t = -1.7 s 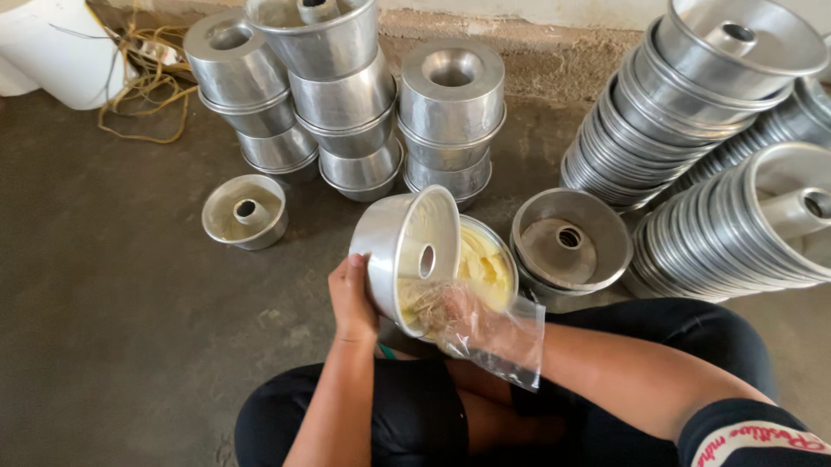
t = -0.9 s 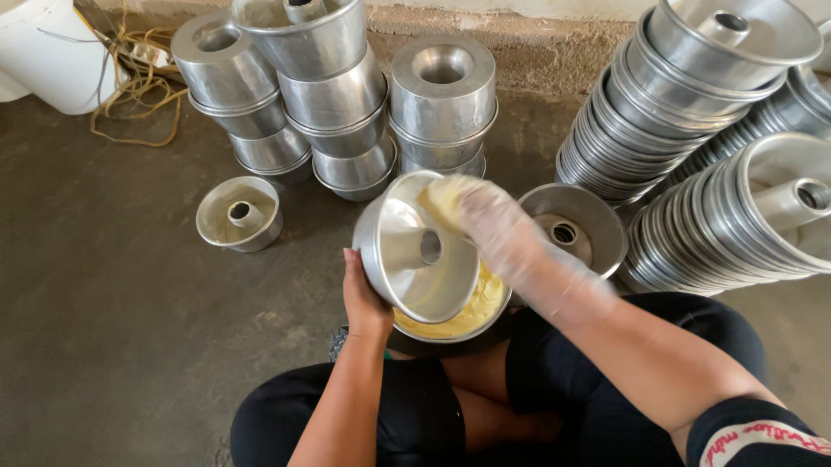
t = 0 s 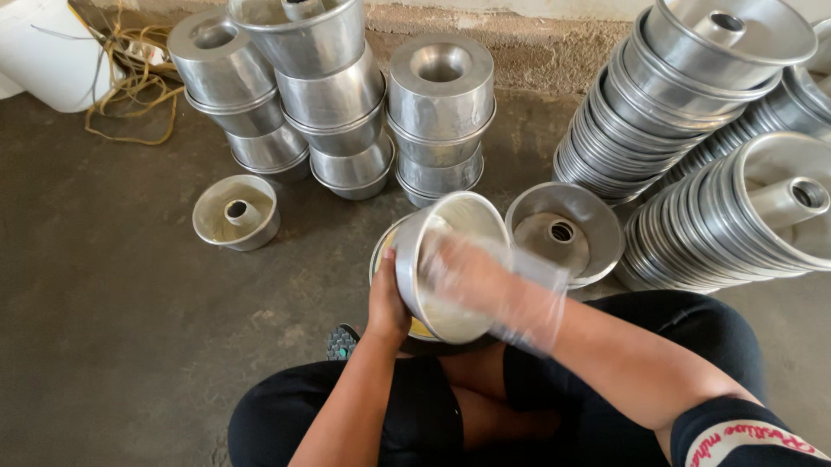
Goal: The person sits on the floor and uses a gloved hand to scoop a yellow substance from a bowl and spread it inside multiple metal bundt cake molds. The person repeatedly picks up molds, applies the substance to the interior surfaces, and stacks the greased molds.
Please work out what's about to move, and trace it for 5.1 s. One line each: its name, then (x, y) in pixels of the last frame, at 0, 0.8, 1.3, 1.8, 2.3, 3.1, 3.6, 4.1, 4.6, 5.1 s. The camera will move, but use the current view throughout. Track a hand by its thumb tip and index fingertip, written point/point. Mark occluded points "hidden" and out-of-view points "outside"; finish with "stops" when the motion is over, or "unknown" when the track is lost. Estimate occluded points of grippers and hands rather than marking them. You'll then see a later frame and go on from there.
aluminum bundt cake mold: (451, 266) (406, 249) (404, 241) (421, 262) (430, 261) (428, 258) (430, 261) (429, 245) (429, 253) (430, 252)
left hand: (385, 249)/(410, 244) (328, 248)/(369, 229) (332, 255)/(366, 232) (351, 246)/(389, 235) (358, 247)/(391, 235) (356, 250)/(392, 238) (350, 245)/(394, 238) (361, 244)/(382, 231) (367, 255)/(391, 242) (356, 253)/(392, 239)
right hand: (428, 277)/(425, 265) (438, 270)/(430, 268) (432, 261)/(415, 265) (433, 246)/(423, 232) (450, 258)/(436, 224) (451, 255)/(445, 223) (448, 260)/(441, 229) (429, 266)/(429, 244) (428, 283)/(419, 269) (441, 256)/(428, 244)

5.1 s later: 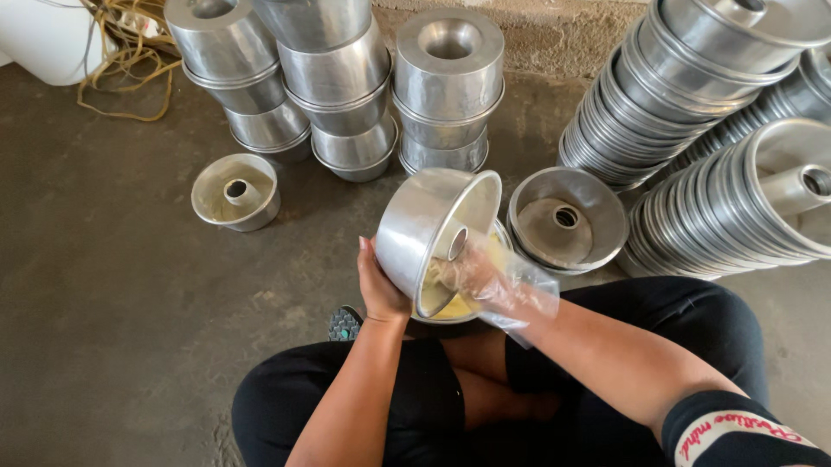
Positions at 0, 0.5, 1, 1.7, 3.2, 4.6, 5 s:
aluminum bundt cake mold: (436, 241) (434, 246) (437, 252) (436, 247) (426, 232) (444, 267) (443, 266)
left hand: (361, 241)/(398, 227) (361, 233)/(397, 223) (362, 232)/(396, 226) (360, 236)/(396, 226) (348, 241)/(386, 218) (380, 228)/(411, 231) (383, 239)/(406, 239)
right hand: (447, 245)/(434, 233) (457, 262)/(451, 230) (456, 239)/(445, 221) (452, 245)/(449, 226) (504, 197)/(474, 180) (454, 243)/(442, 241) (453, 231)/(440, 221)

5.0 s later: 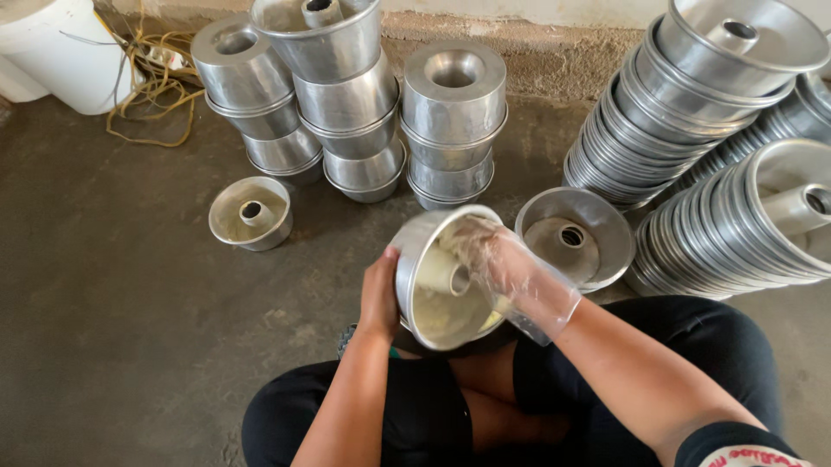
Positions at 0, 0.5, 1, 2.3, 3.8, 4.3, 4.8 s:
aluminum bundt cake mold: (448, 278) (417, 254) (405, 239) (447, 230) (452, 44) (461, 42) (461, 42)
aluminum bundt cake mold: (575, 237) (575, 237) (575, 237) (575, 237) (575, 237) (575, 237) (575, 262)
left hand: (390, 251)/(412, 252) (370, 253)/(382, 242) (333, 256)/(364, 228) (380, 247)/(406, 231) (405, 109)/(385, 83) (535, 266)/(538, 256) (551, 282)/(536, 263)
right hand: (458, 244)/(445, 234) (439, 289)/(418, 283) (497, 236)/(481, 205) (484, 204)/(469, 200) outside (526, 177)/(528, 180) (536, 228)/(537, 229)

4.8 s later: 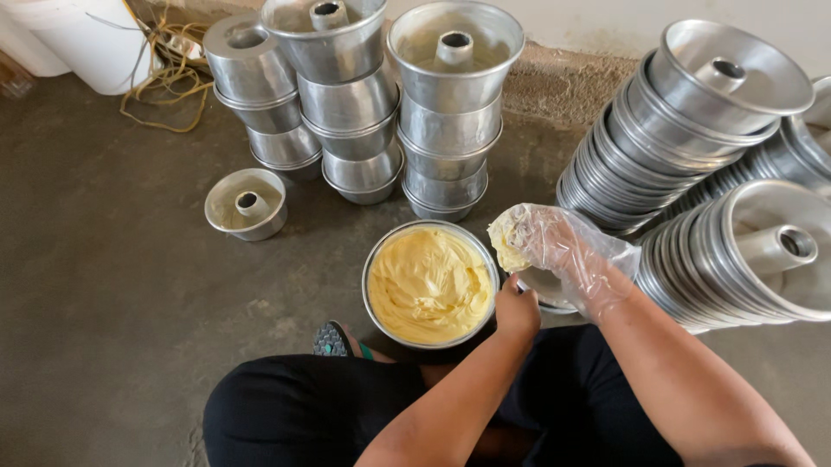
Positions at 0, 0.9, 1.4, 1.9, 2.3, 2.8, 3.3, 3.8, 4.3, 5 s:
aluminum bundt cake mold: (554, 276) (569, 276) (568, 278) (544, 245) (464, 210) (463, 242) (427, 272) (431, 273) (467, 279) (453, 280)
left hand: (529, 293)/(518, 274) (538, 287)/(523, 290) (540, 291)/(522, 294) (523, 278)/(511, 275) (437, 260)/(430, 247) (446, 307)/(424, 295) (417, 276)/(423, 267) (372, 258)/(414, 260) (438, 319)/(436, 284) (421, 293)/(429, 276)
right hand: (520, 239)/(521, 240) (523, 229)/(520, 224) (526, 224)/(521, 219) (571, 190)/(563, 178) (525, 191)/(522, 168) (486, 232)/(486, 212) (413, 287)/(406, 271) (425, 269)/(416, 259) (465, 265)/(458, 253) (442, 286)/(434, 263)

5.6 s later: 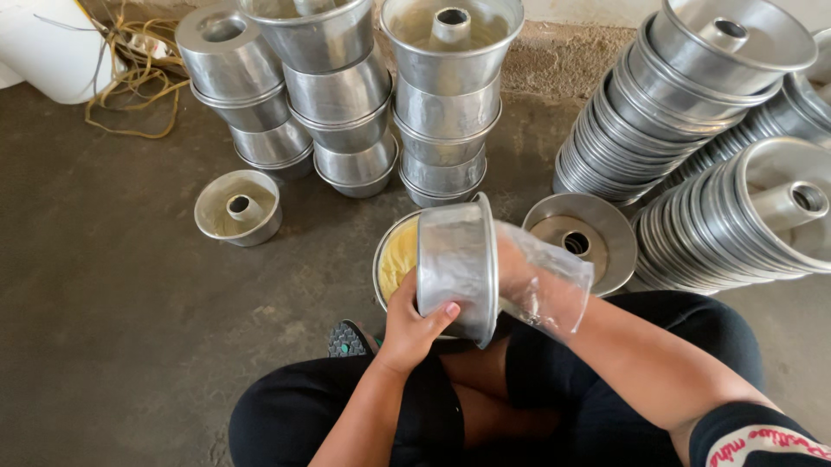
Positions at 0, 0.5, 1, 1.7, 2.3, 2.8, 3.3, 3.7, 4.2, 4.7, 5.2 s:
aluminum bundt cake mold: (457, 271) (402, 240) (389, 255) (401, 253) (412, 259) (410, 261) (403, 257) (408, 244) (428, 250) (400, 262) (401, 251)
left hand: (452, 302)/(441, 270) (341, 270)/(367, 245) (334, 270)/(357, 247) (331, 268)/(356, 241) (335, 266)/(370, 242) (340, 271)/(369, 246) (363, 272)/(382, 258) (350, 264)/(384, 248) (435, 294)/(421, 262) (359, 282)/(380, 263) (368, 277)/(385, 260)
right hand: (452, 274)/(445, 257) (435, 280)/(426, 282) (424, 276)/(412, 274) (437, 297)/(432, 287) (447, 312)/(435, 300) (452, 290)/(426, 278) (422, 314)/(415, 319) (441, 271)/(436, 265) (452, 297)/(436, 301) (434, 284)/(428, 276) (428, 311)/(419, 306)

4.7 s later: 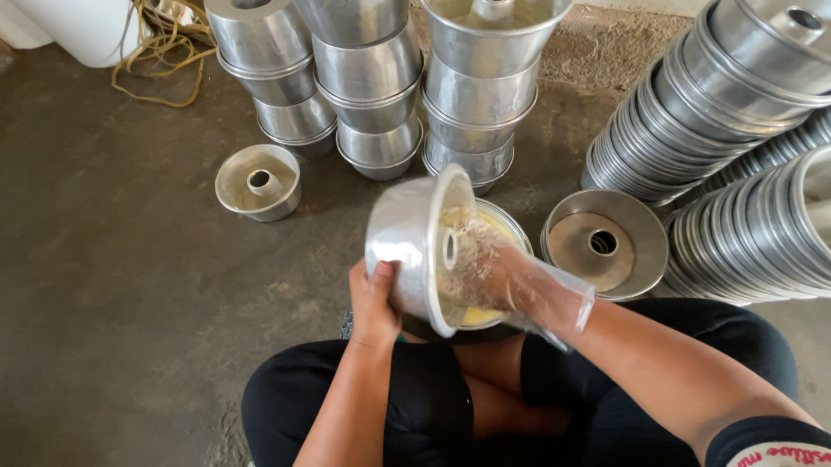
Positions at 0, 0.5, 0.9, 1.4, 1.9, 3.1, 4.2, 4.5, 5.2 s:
aluminum bundt cake mold: (421, 249) (422, 237) (424, 217) (425, 247) (419, 239) (345, 204) (458, 268) (465, 276) (467, 277)
left hand: (379, 267)/(398, 248) (388, 262)/(403, 246) (407, 279)/(419, 241) (374, 260)/(399, 248) (345, 253)/(374, 230) (298, 255)/(314, 226) (368, 247)/(419, 237) (377, 251)/(426, 239) (387, 248)/(432, 246)
right hand: (452, 273)/(445, 265) (445, 300)/(435, 294) (474, 289)/(463, 276) (457, 260)/(442, 242) (449, 273)/(425, 275) (453, 274)/(443, 267) (474, 246)/(465, 243) (458, 309)/(459, 300) (494, 226)/(481, 230)

